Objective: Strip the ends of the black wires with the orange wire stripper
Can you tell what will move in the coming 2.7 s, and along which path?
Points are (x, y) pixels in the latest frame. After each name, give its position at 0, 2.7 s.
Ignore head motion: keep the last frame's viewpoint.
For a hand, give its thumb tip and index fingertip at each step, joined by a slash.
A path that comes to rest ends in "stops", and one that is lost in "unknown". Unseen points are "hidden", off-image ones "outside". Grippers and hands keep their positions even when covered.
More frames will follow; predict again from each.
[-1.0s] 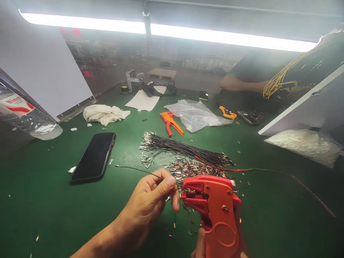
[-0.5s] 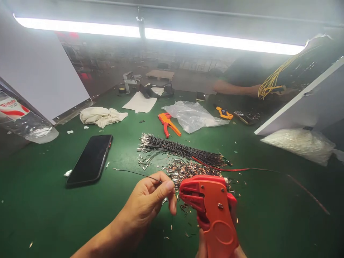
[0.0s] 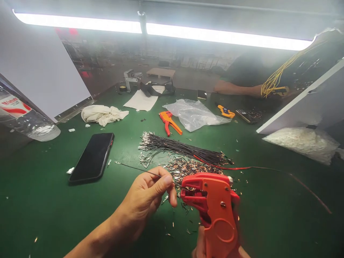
left hand: (175, 174)/(171, 189) (172, 172)/(166, 195)
right hand: (194, 234)/(181, 218) (199, 224)/(184, 220)

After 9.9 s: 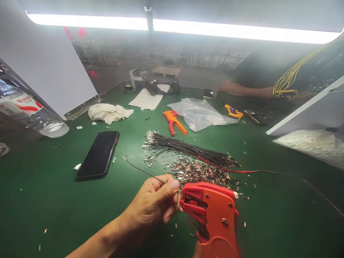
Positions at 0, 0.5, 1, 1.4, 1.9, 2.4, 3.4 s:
large orange and red wire stripper: hidden hidden (271, 207) (239, 190) (241, 190) (225, 189) (234, 190)
single black wire with metal terminal: (151, 176) (153, 177) (134, 176) (146, 237) (142, 232) (165, 249) (136, 192)
left hand: (181, 179)/(174, 200) (182, 181)/(176, 203) (175, 172)/(174, 190) (188, 208)/(191, 223) (184, 204)/(187, 221) (190, 216)/(195, 231) (172, 183)/(171, 214)

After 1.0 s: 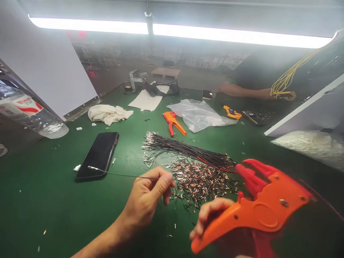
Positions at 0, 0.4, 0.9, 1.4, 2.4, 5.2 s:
large orange and red wire stripper: (267, 206) (237, 190) (239, 190) (224, 189) (232, 191) (200, 215)
single black wire with metal terminal: (134, 177) (145, 237) (142, 232) (165, 249) (136, 192) (130, 238)
left hand: (174, 173)/(173, 191) (187, 209)/(190, 223) (183, 204)/(186, 221) (189, 216)/(194, 231) (171, 183)/(170, 215) (183, 221)/(174, 244)
right hand: outside/(223, 219) (217, 209)/(215, 194) (225, 210)/(224, 185) (209, 214)/(197, 211) (238, 216)/(233, 172) (192, 242)/(194, 256)

